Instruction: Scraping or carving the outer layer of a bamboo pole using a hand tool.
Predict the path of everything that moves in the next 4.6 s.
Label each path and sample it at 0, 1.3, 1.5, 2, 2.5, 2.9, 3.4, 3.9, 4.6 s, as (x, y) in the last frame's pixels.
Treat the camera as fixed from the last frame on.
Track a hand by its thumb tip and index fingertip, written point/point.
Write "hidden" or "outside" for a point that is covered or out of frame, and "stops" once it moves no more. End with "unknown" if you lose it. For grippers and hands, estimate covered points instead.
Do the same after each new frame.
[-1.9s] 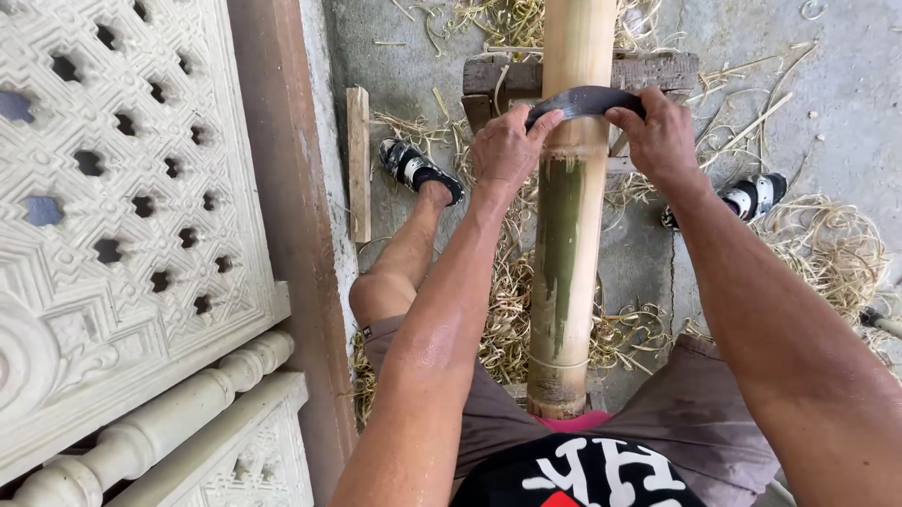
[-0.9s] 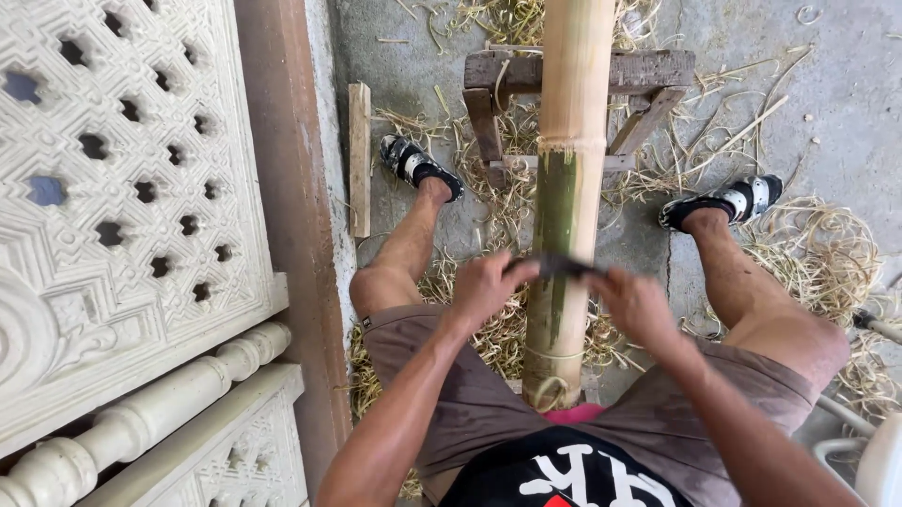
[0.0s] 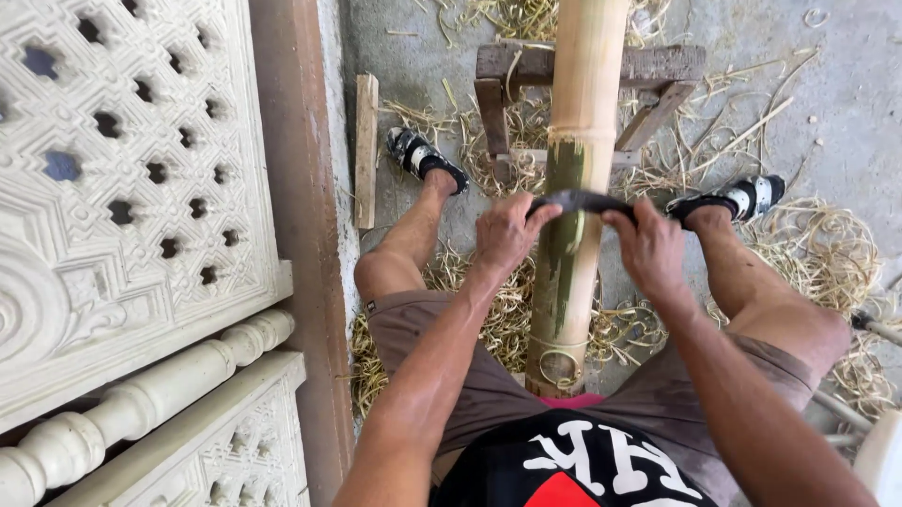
curved knife with wooden handle: (574, 200) (568, 182) (562, 247) (568, 156) (568, 156) (545, 302) (584, 96) (583, 178) (585, 154)
left hand: (556, 212)/(527, 224) (552, 194)/(526, 204) (546, 256)/(524, 259) (551, 164)/(535, 172) (550, 169)/(527, 180) (529, 306)/(506, 304) (567, 108)/(546, 122) (568, 192)/(538, 203) (568, 166)/(537, 180)
right hand: (608, 213)/(631, 229) (600, 197)/(632, 212) (599, 261)/(618, 278) (607, 163)/(629, 179) (604, 167)/(627, 181) (578, 330)/(599, 341) (622, 105)/(642, 115) (616, 189)/(638, 203) (618, 164)/(635, 173)

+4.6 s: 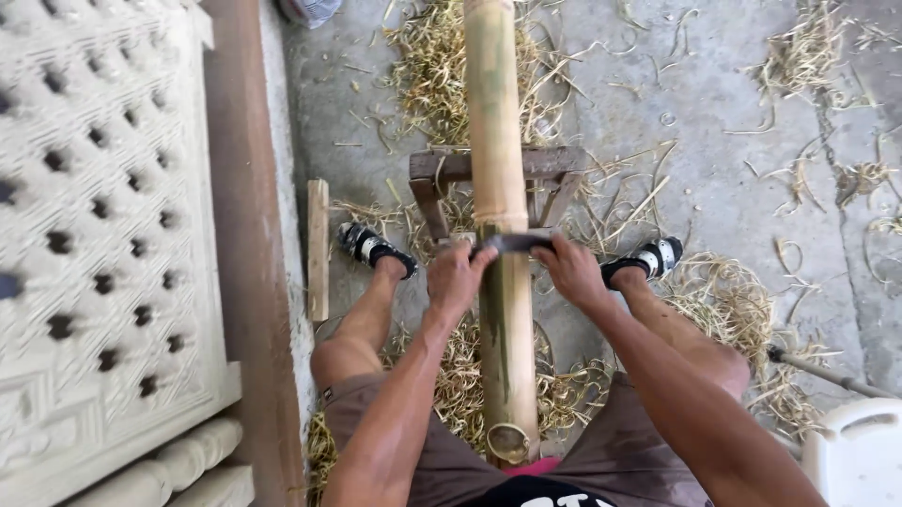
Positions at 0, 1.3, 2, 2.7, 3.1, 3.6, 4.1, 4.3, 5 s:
curved knife with wooden handle: (507, 242) (366, 271) (347, 345) (352, 284) (361, 269) stops
left hand: (495, 252)/(472, 267) (365, 315)/(376, 318) (372, 339)/(364, 351) (354, 338)/(336, 326) (357, 332)/(341, 326) (351, 329)/(334, 323) stops
right hand: (535, 248)/(550, 253) (647, 333)/(656, 326) (660, 312)/(676, 295) (652, 324)/(652, 309) (641, 333)/(649, 321) (648, 351)/(644, 339) (643, 347)/(644, 332) (649, 354)/(639, 335) (636, 319)/(657, 317)

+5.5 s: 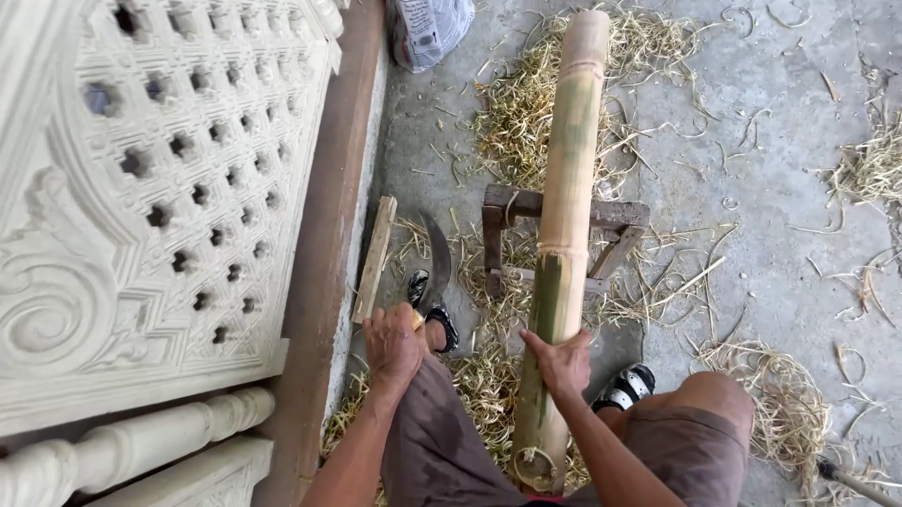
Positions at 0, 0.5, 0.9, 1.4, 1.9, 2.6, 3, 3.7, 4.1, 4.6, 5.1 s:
curved knife with wooden handle: (438, 273) (438, 277) (423, 273) (442, 275) (435, 280) (649, 271) (783, 72) (588, 152) (542, 171) (529, 267) (499, 266)
bamboo pole: (562, 252) (578, 250) (592, 251) (588, 252) (597, 254) (597, 254) (579, 265) (588, 265) stops
left hand: (422, 326)/(409, 320) (420, 331)/(409, 323) (415, 320)/(401, 323) (431, 321)/(416, 321) (425, 326)/(409, 320) (704, 297)/(665, 293) (737, 263)/(688, 264) unknown
right hand: (523, 338)/(579, 338) (547, 337)/(567, 326) (536, 376)/(591, 360) (531, 375)/(572, 373) (532, 379)/(583, 373) (525, 382)/(570, 377) (518, 383)/(563, 382) (579, 357)/(579, 339) unknown

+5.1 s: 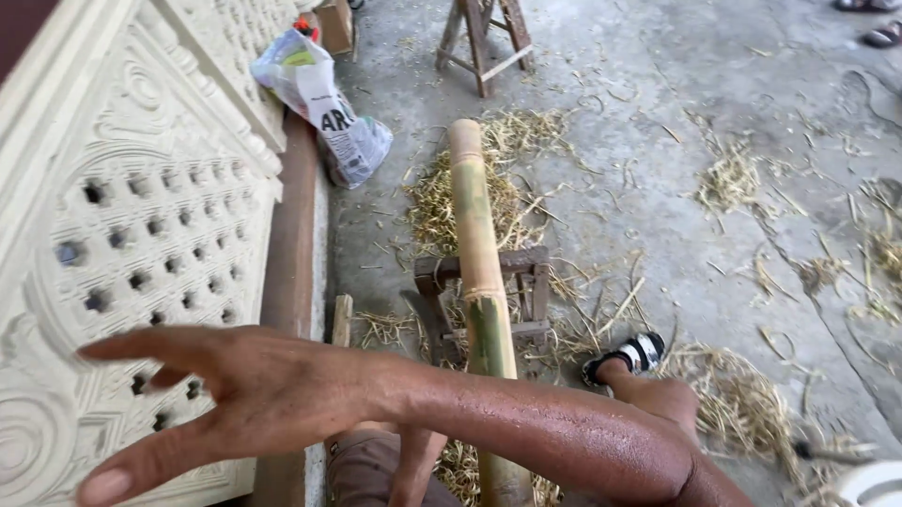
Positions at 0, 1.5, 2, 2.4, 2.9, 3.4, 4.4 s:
curved knife with wooden handle: (430, 331) (471, 353) (510, 431) (506, 431) (493, 309) stops
left hand: (452, 434)/(445, 420) (440, 392)/(434, 406) (494, 441)/(479, 453) (493, 434)/(480, 442) (479, 313)/(470, 330) stops
right hand: (143, 481)/(101, 367) (614, 341)/(610, 333) (536, 430)/(547, 434) (531, 428)/(546, 431) (513, 311)/(523, 315) stops

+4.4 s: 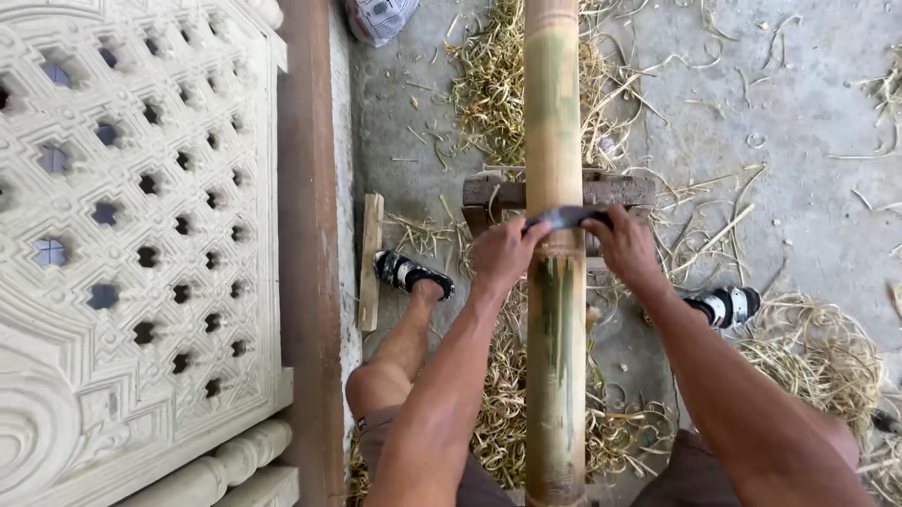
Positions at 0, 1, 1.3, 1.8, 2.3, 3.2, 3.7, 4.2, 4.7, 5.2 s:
curved knife with wooden handle: (560, 217) (555, 289) (564, 207) (560, 343) (564, 228) (558, 404) (567, 215) (564, 326) (568, 254) (569, 267)
left hand: (545, 226)/(525, 241) (540, 300)/(520, 315) (551, 220)/(525, 233) (547, 355)/(520, 366) (549, 243)/(524, 262) (549, 397)/(518, 404) (560, 225)/(530, 234) (551, 344)/(522, 355) (554, 266)/(529, 280) (556, 277)/(528, 287)
right hand: (588, 222)/(602, 227) (588, 300)/(597, 302) (588, 216)/(602, 219) (594, 356)/(608, 365) (586, 240)/(601, 244) (587, 405)/(593, 408) (592, 223)/(604, 229) (586, 342)/(601, 351) (591, 267)/(599, 269) (590, 275)/(602, 279)

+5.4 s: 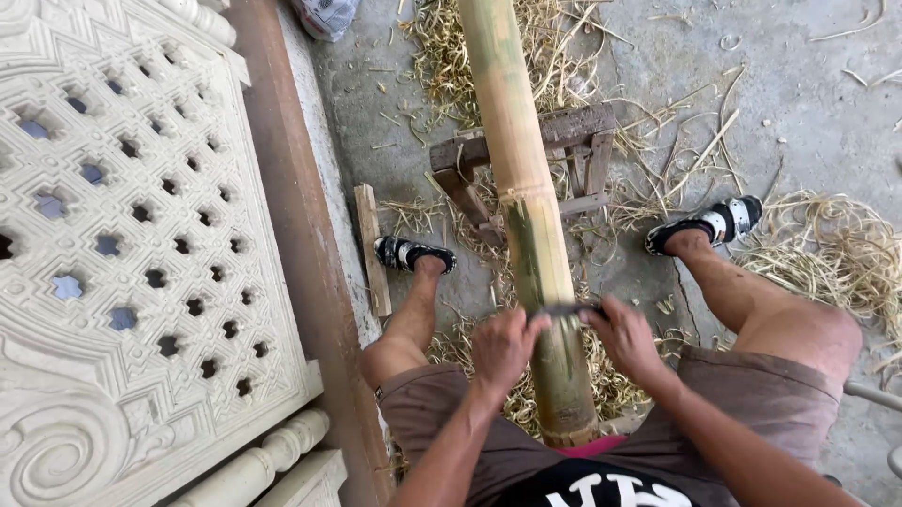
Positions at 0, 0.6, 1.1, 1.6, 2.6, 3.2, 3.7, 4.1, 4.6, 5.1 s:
curved knife with wooden handle: (557, 310) (530, 185) (544, 233) (556, 338) (570, 398) (534, 169) (559, 280) (552, 308) (529, 192) (564, 371)
left hand: (548, 323)/(522, 338) (520, 200)/(500, 217) (533, 246)/(509, 259) (547, 339)/(523, 352) (558, 390)/(530, 400) (515, 186)/(502, 202) (541, 297)/(521, 310) (532, 316)/(516, 328) (512, 209)/(501, 227) (543, 375)/(518, 382)
right hand: (584, 317)/(601, 322) (556, 196)/(564, 196) (565, 241)/(583, 242) (587, 346)/(592, 346) (601, 394)/(606, 390) (559, 177)/(569, 170) (594, 285)/(613, 294) (589, 318)/(606, 322) (561, 196)/(582, 197) (596, 383)/(619, 391)

